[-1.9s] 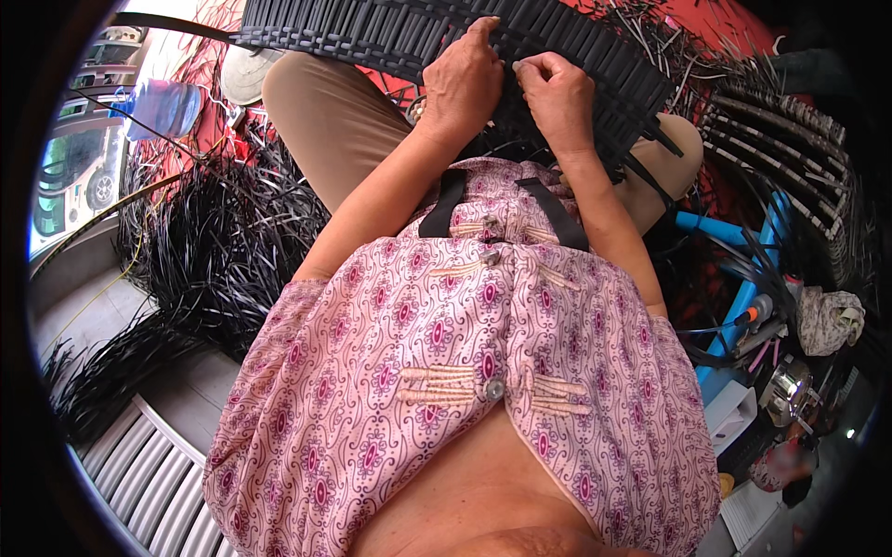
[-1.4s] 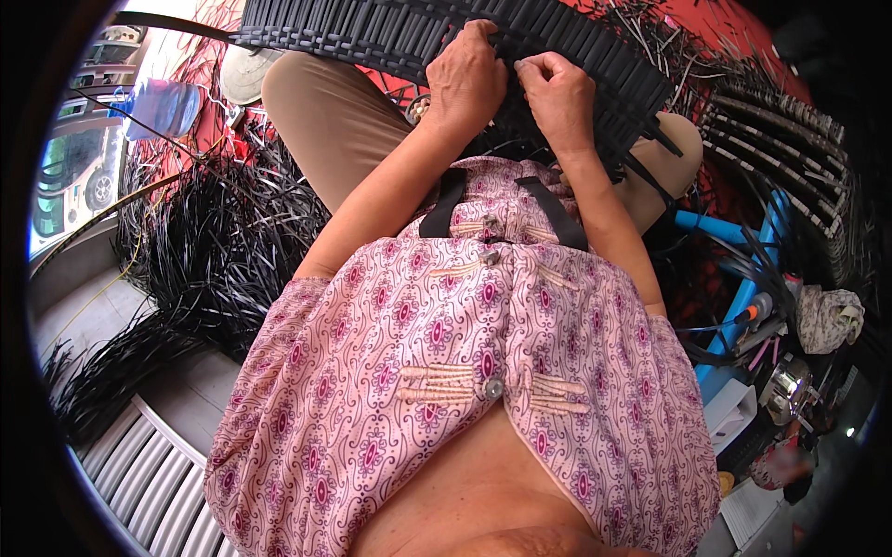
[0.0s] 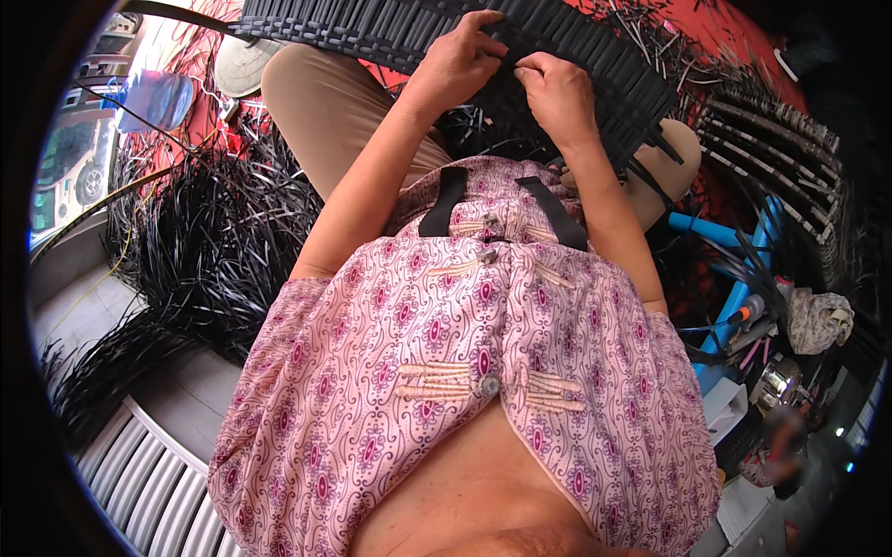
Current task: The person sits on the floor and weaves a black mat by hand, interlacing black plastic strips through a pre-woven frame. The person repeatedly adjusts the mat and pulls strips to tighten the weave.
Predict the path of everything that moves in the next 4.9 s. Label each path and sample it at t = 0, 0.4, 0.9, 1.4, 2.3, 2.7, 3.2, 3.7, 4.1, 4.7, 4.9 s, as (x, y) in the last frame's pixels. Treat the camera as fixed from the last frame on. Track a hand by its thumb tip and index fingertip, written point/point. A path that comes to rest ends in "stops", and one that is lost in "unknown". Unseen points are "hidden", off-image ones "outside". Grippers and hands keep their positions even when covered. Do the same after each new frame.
black woven mat frame: (505, 50) (507, 43) (477, 53) (488, 50) (478, 24) (482, 28) (484, 27) (478, 20) (464, 18) (462, 29) (459, 24)
black plastic weaving strip: (509, 64) (497, 63) (467, 34) (487, 31) (449, 33) (447, 25) (451, 23) (458, 32) (456, 36) (428, 19) outside
left hand: (493, 62)/(497, 16) (484, 57)/(490, 15) (432, 24)/outside (466, 44)/(456, 16) (440, 38)/(438, 12) (440, 38)/(433, 2) (436, 39)/outside (440, 41)/(445, 10) (446, 40)/(447, 17) (388, 8)/outside outside
right hand: (517, 66)/(522, 64) (502, 66)/(514, 62) (488, 40)/(499, 25) (502, 29)/(498, 31) (460, 40)/(470, 44) (457, 43)/(464, 42) (454, 40)/(462, 39) (465, 46)/(468, 51) (466, 45)/(472, 51) (471, 43)/(478, 16) (432, 12)/outside

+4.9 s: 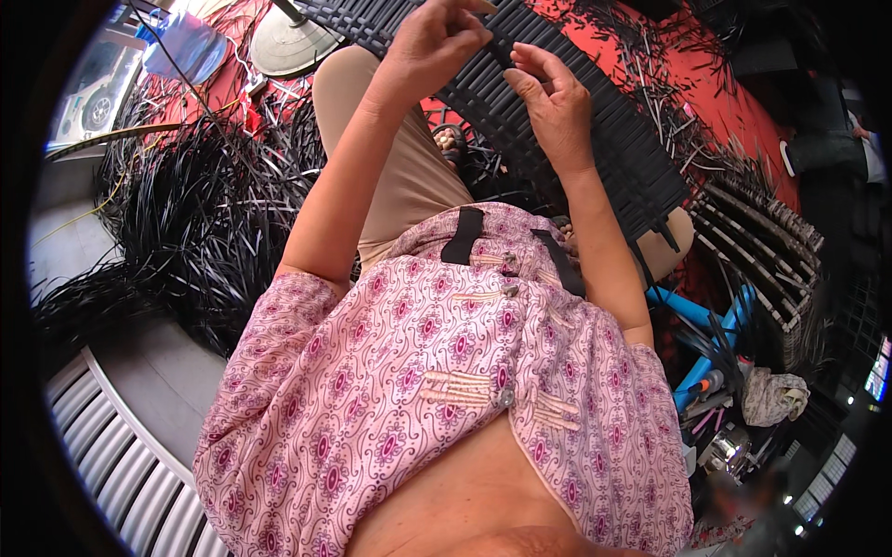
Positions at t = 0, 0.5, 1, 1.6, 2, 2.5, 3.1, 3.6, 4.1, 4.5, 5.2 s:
black woven mat frame: (530, 91) (525, 98) (518, 95) (518, 92) (519, 88) (518, 87) (509, 93) (510, 89) (521, 90) (519, 89) (513, 74)
black plastic weaving strip: (499, 53) (529, 64) (518, 84) (505, 89) (500, 86) (487, 75) (484, 37) (485, 54) (473, 62) (469, 58) (457, 56)
left hand: (478, 37)/(484, 12) (498, 84)/(495, 54) (498, 78)/(501, 51) (492, 73)/(495, 49) (490, 76)/(490, 42) (470, 59)/(471, 30) (455, 38)/(453, 11) (463, 54)/(462, 29) (458, 50)/(456, 26) (456, 51)/(459, 19) (444, 45)/(438, 24)
right hand: (510, 71)/(519, 53) (543, 72)/(539, 74) (525, 83)/(525, 90) (516, 91)/(519, 97) (511, 85)/(513, 89) (500, 83)/(512, 72) (501, 42)/(495, 47) (493, 52)/(492, 57) (484, 61)/(488, 61) (478, 55)/(484, 55) (466, 61)/(478, 49)

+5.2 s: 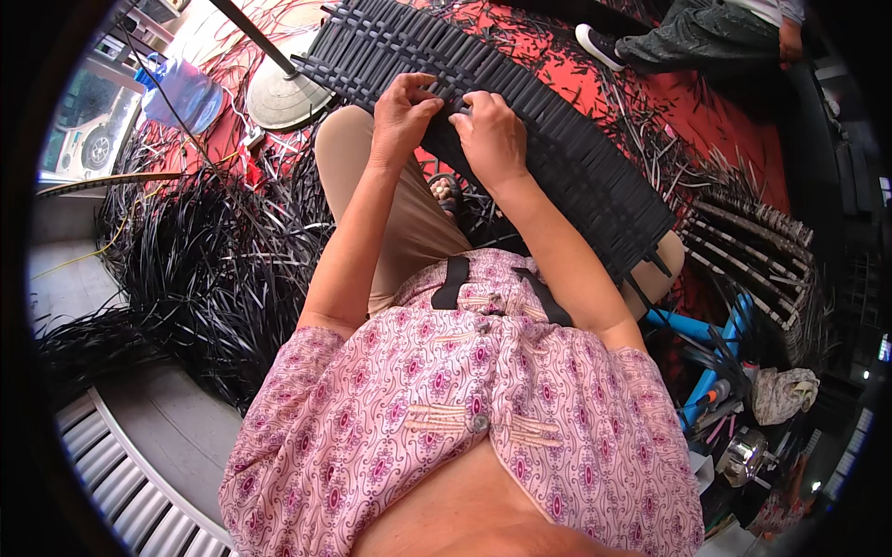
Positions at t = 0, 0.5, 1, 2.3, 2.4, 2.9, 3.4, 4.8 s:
black woven mat frame: (502, 123) (494, 125) (498, 110) (502, 115) (500, 116) (498, 113) (494, 114) (492, 101)
black plastic weaving strip: (449, 109) (425, 68) (445, 88) (438, 94) (437, 95) (411, 74) (420, 53) (408, 78)
left hand: (436, 98)/(429, 77) (418, 61)/(412, 35) (431, 101)/(424, 74) (427, 94)/(419, 62) (425, 92)/(417, 62) (390, 64)/(385, 44) (404, 78)/(397, 56) (399, 78)/(393, 53)
right hand: (457, 114)/(468, 101) (430, 75)/(430, 75) (457, 85)/(456, 94) (442, 92)/(450, 95) (437, 93)/(448, 95) (426, 70)/(430, 62) (420, 52)/(418, 57) (409, 75)/(421, 79)

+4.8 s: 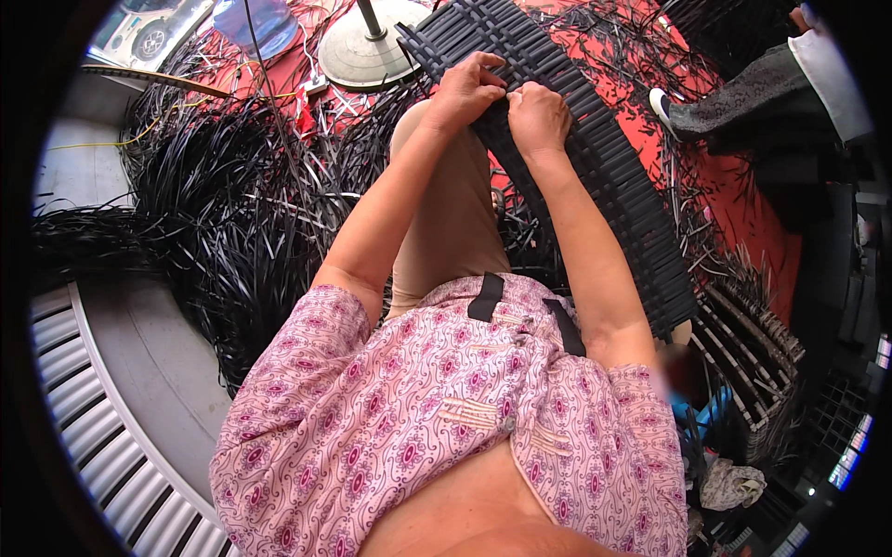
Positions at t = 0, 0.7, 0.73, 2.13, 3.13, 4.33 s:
black plastic weaving strip: (507, 93) (503, 90) (501, 91) (491, 69) (485, 70) (483, 30)
left hand: (499, 90)/(500, 62) (488, 71)/(486, 57) (486, 68)/(484, 54) (481, 60)/(481, 43) (476, 65)/(478, 42) (465, 47)/(463, 26)
right hand: (510, 91)/(519, 99) (508, 107)/(523, 85) (509, 107)/(522, 86) (499, 71)/(500, 73) (496, 67)/(500, 70) (492, 29)/(488, 34)

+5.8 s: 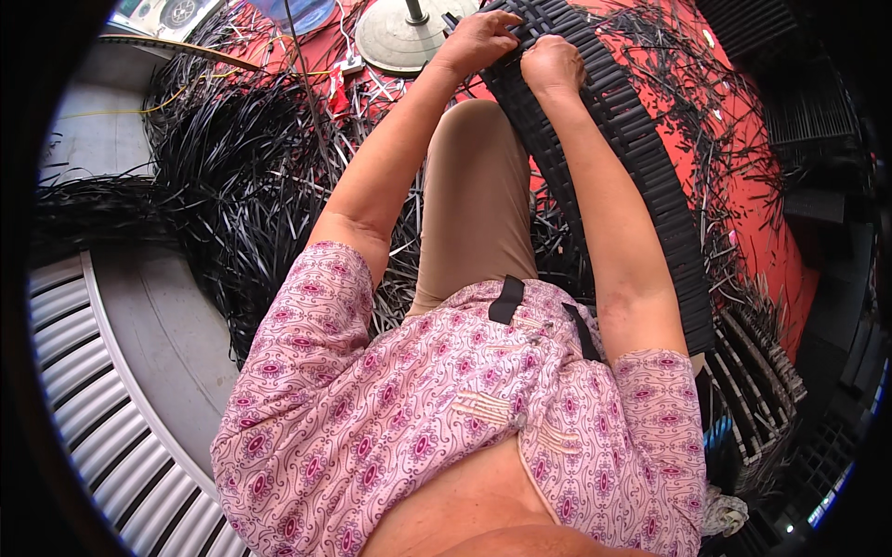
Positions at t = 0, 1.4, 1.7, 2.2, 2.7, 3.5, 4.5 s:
black woven mat frame: (606, 153) (612, 226) (615, 218) (677, 241) (660, 250) (682, 292) (667, 281)
black plastic weaving strip: (523, 46) hidden hidden hidden hidden (617, 191) (591, 181)
left hand: (512, 43)/(516, 20) (485, 3)/outside outside (579, 113)/(575, 91) (565, 151)/(560, 132) (614, 180)/(618, 157) (578, 177)/(578, 152)
right hand: (530, 50)/(537, 51) (713, 356)/(702, 350) (724, 332)/(709, 316) (770, 341)/(763, 340) (755, 352)/(757, 363) (624, 197)/(613, 186) (608, 189)/(608, 194)

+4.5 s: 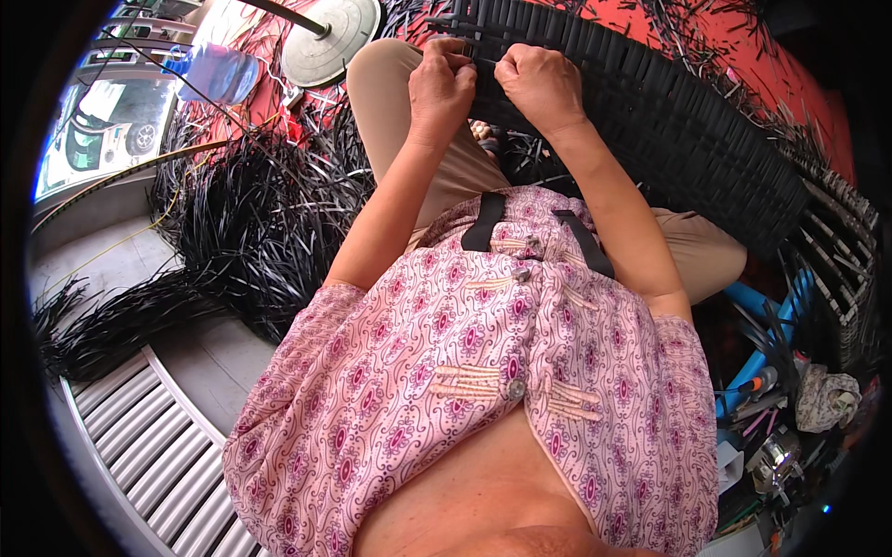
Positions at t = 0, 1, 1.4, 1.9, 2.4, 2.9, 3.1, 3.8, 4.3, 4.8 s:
black woven mat frame: (634, 118) (627, 108) (628, 112) (622, 110) (624, 113) (636, 116) (633, 115) (675, 111) (691, 56) (688, 67)
black plastic weaving strip: (485, 63) (459, 62) (434, 56) (440, 51) (434, 42) hidden hidden hidden hidden hidden
left hand: (470, 66)/(457, 47) (436, 61)/(426, 44) (414, 53)/(407, 38) (445, 51)/(434, 38) (444, 44)/(432, 38) (451, 56)/(420, 23) (518, 107)/(520, 70) (534, 107)/(523, 47) (560, 42)/outside (560, 45)/outside
right hand: (501, 58)/(511, 65) (481, 67)/(488, 55) (540, 81)/(543, 68) (549, 121)/(555, 91) (540, 125)/(546, 101) (527, 121)/(544, 92) (561, 132)/(582, 107) (655, 171)/(692, 143) (670, 101)/(707, 81) (671, 103)/(710, 85)

